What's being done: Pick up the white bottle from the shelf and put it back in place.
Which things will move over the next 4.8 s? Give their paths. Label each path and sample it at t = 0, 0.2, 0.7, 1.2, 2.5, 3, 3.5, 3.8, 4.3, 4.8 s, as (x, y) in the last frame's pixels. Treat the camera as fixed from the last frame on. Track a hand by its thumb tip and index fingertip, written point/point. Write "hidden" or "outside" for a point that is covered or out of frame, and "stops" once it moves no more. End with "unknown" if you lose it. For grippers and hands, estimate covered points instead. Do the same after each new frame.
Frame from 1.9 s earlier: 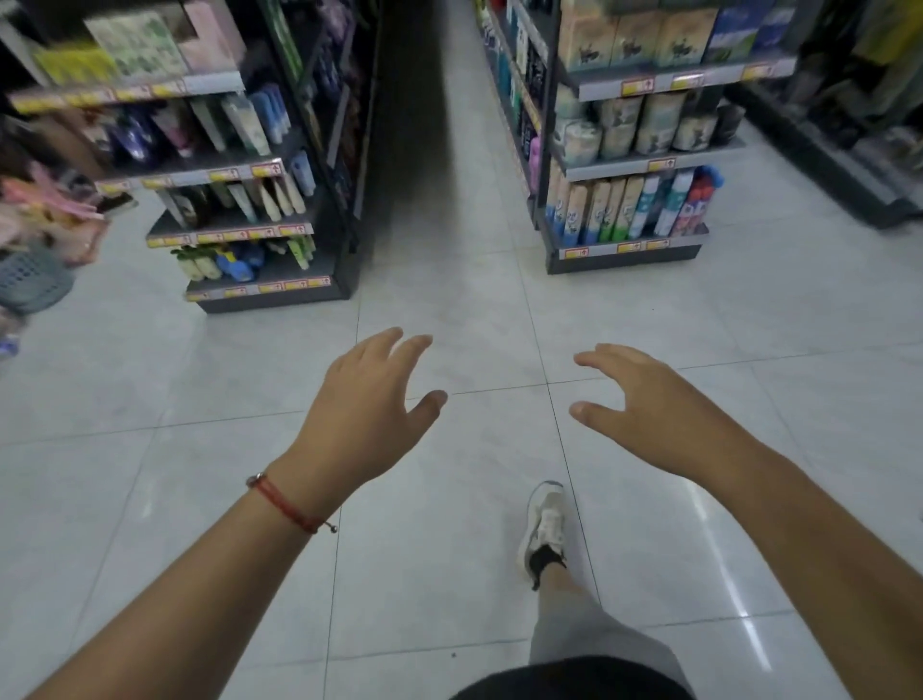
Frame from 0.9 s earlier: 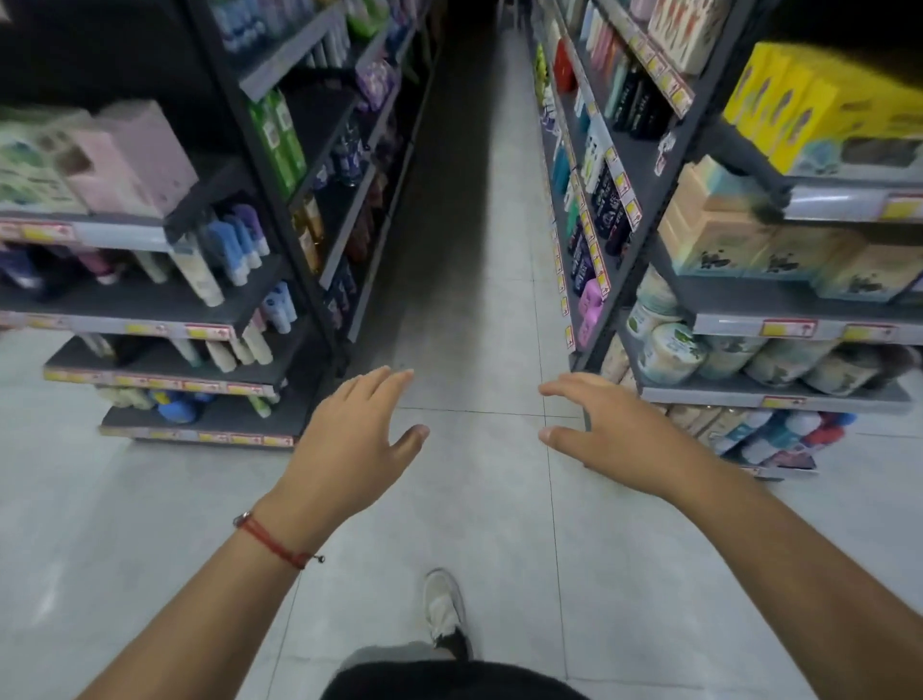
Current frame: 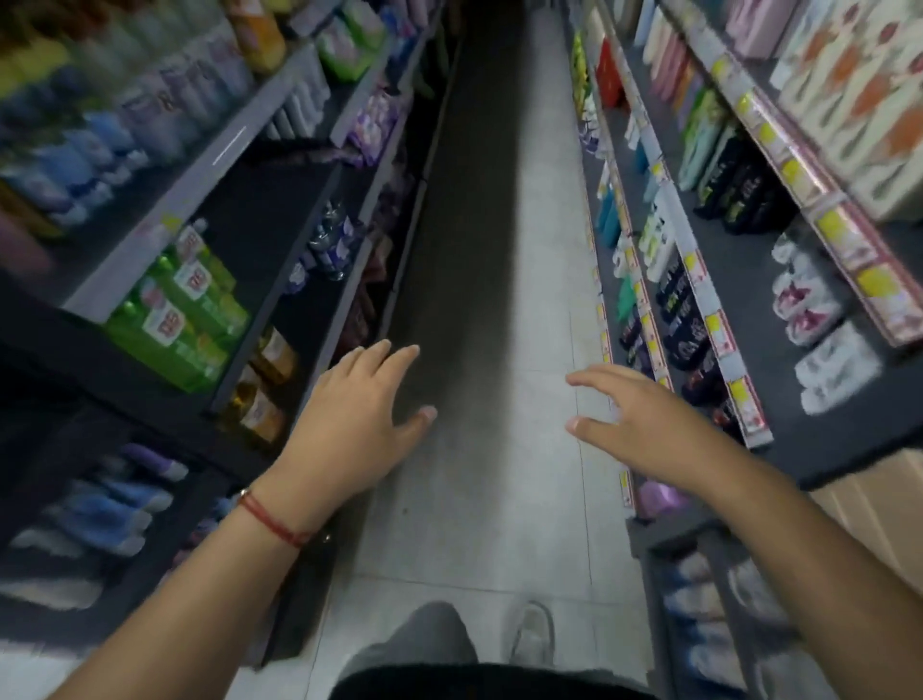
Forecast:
white bottle with gray lettering: hidden hidden hidden outside outside outside outside outside (338, 70) (363, 81)
left hand: (433, 409)/(410, 338) (416, 309)/(391, 255) (380, 118)/(359, 87) outside outside outside outside outside (320, 39)/(329, 65) (324, 70)/(363, 84)
right hand: (566, 421)/(561, 378) (530, 313)/(522, 279) (453, 107)/(449, 87) outside outside outside outside outside (343, 87)/(348, 95) (374, 87)/(375, 76)

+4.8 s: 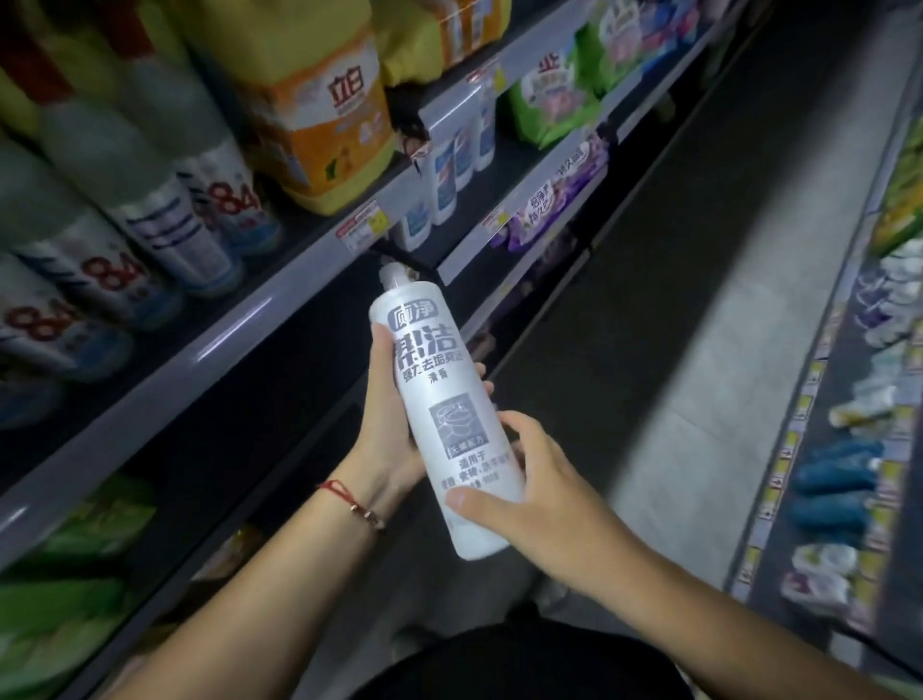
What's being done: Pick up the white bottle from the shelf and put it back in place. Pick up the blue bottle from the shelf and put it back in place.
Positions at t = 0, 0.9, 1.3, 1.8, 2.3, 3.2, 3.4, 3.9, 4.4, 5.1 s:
white bottle with gray lettering: (448, 416) (803, 181) outside outside outside outside outside outside outside hidden
clear blue bottle with blue cap: outside outside outside outside outside outside outside outside outside (588, 112)
left hand: (388, 322)/(471, 358) (845, 179)/(785, 98) outside outside outside outside outside outside outside (558, 42)/(572, 62)
right hand: (448, 495)/(486, 415) (716, 280)/(731, 231) (713, 7)/outside outside outside outside outside outside outside (668, 109)/(638, 82)

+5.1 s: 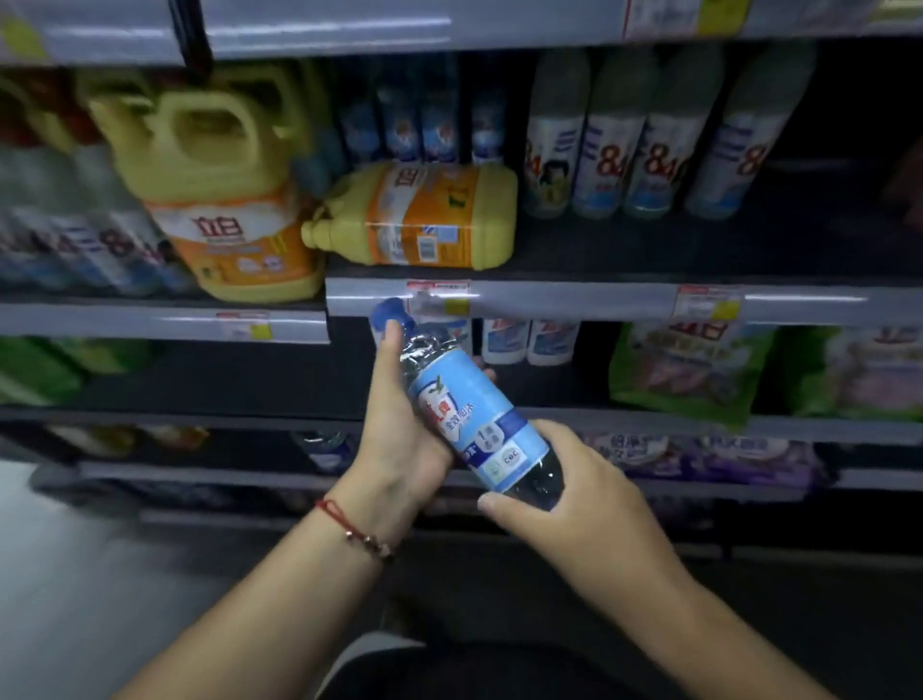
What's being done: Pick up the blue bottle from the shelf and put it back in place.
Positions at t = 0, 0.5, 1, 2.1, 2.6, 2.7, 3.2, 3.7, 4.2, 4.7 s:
clear blue bottle with blue cap: (470, 411) (462, 467) (471, 471) outside outside outside outside outside outside outside
left hand: (405, 319)/(464, 348) (458, 431)/(453, 412) (502, 479)/(462, 379) outside unknown
right hand: (481, 502)/(510, 437) (475, 554)/(475, 502) (421, 572)/(421, 511) outside outside outside outside outside outside outside

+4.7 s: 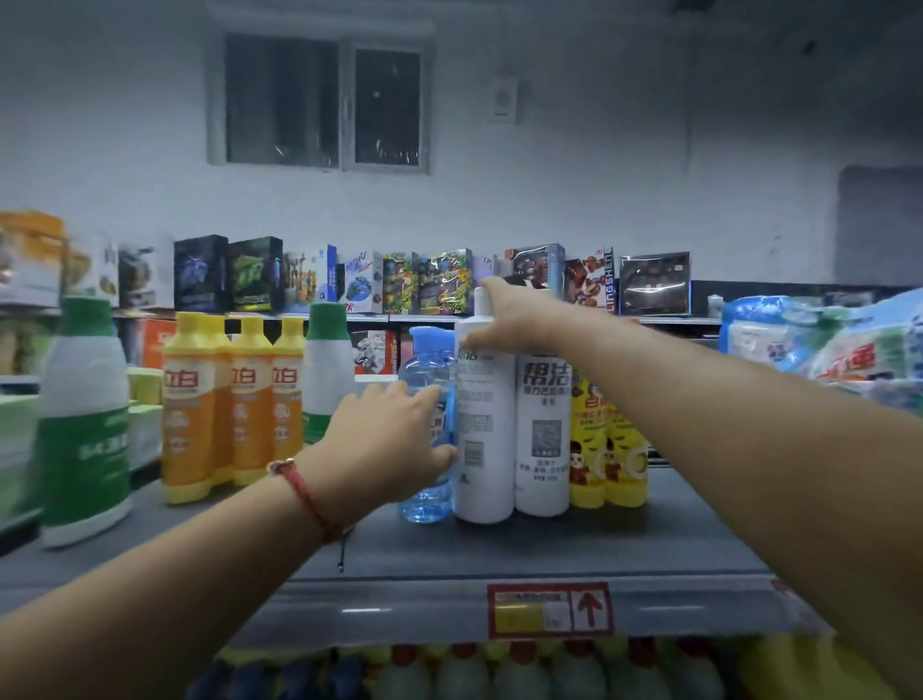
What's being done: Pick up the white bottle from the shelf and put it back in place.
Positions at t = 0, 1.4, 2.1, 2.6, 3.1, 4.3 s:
white bottle with green lettering: (485, 411) outside outside hidden hidden outside
left hand: (463, 445)/(437, 388) outside outside unknown
right hand: (461, 340)/(483, 290) outside unknown

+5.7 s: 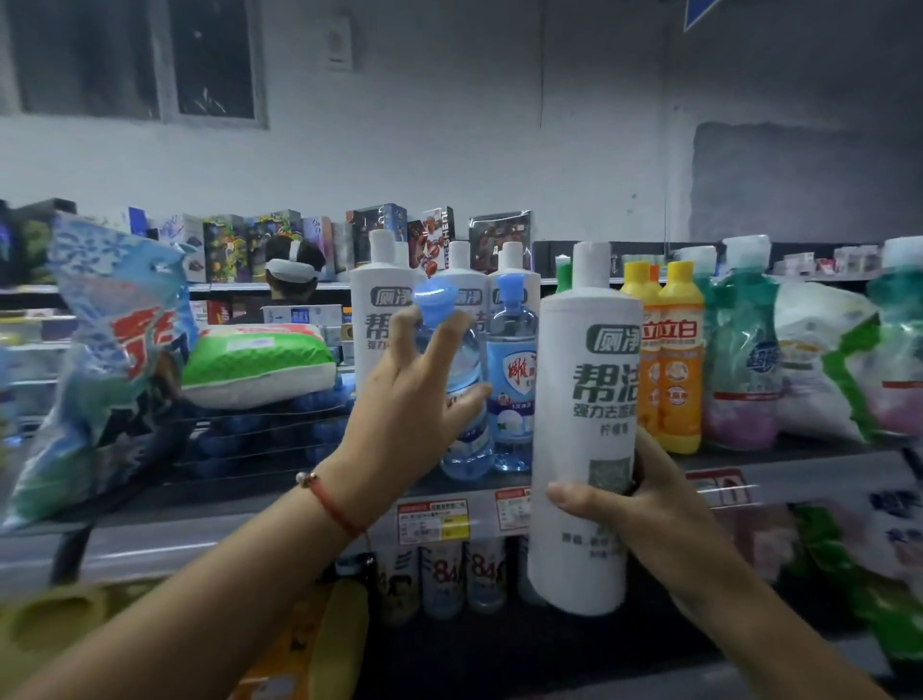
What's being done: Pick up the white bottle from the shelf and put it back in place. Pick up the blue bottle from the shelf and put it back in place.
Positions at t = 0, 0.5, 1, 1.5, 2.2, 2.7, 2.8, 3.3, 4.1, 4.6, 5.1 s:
white bottle with green lettering: (584, 437) (503, 334) (455, 355) (411, 363) stops
clear blue bottle with blue cap: (457, 380) (329, 350) (291, 395) (324, 436) outside outside outside outside outside outside outside
left hand: (487, 390)/(469, 323) (361, 371)/(317, 278) (327, 421)/(288, 333) (349, 437)/(316, 358) outside/(368, 649) outside outside outside outside outside outside
right hand: (551, 508)/(561, 430) (459, 412)/(493, 354) (420, 402)/(472, 358) (418, 424)/(460, 377) outside outside outside outside outside outside outside

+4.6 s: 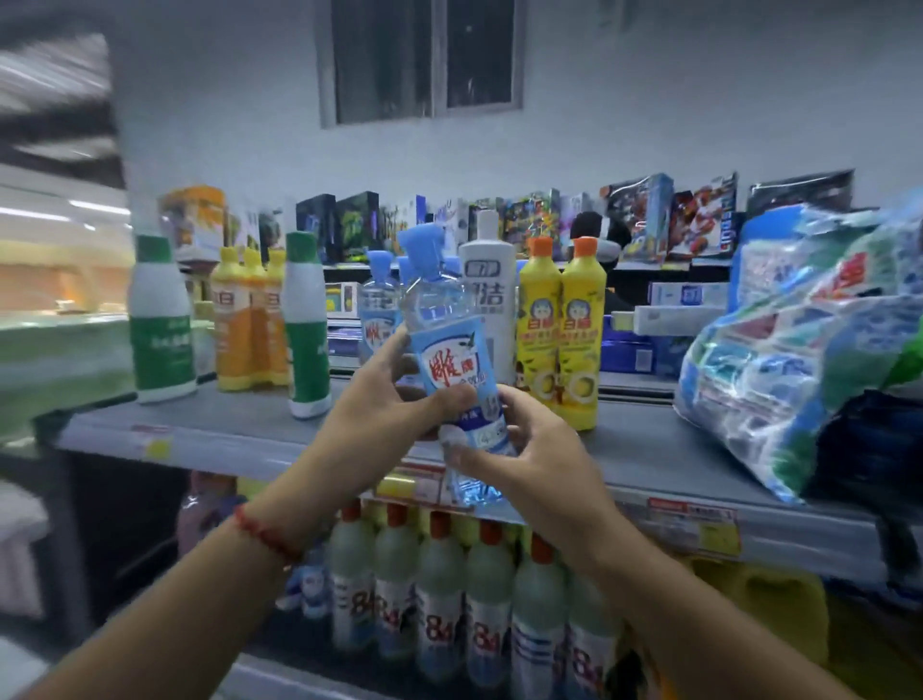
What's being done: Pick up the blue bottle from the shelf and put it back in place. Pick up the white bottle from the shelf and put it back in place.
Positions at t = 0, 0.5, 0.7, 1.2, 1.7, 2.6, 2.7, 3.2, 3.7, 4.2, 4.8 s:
clear blue bottle with blue cap: (454, 368) (423, 351) (430, 347) (431, 342) (431, 342) (431, 342) (431, 342) hidden hidden hidden hidden
white bottle with gray lettering: (490, 300) (490, 300) (490, 300) (490, 300) (503, 335) (539, 305) (580, 304) outside hidden hidden hidden
left hand: (472, 394)/(457, 342) (432, 371)/(412, 271) (428, 368)/(415, 276) (435, 352)/(415, 268) (440, 354)/(421, 272) (522, 384)/(465, 279) (558, 402)/(495, 279) outside unknown
right hand: (446, 452)/(461, 396) (402, 396)/(425, 378) (408, 397)/(441, 385) (414, 369)/(438, 341) (444, 267)/(500, 189) (395, 275)/(461, 188) (403, 266)/(487, 158) outside unknown

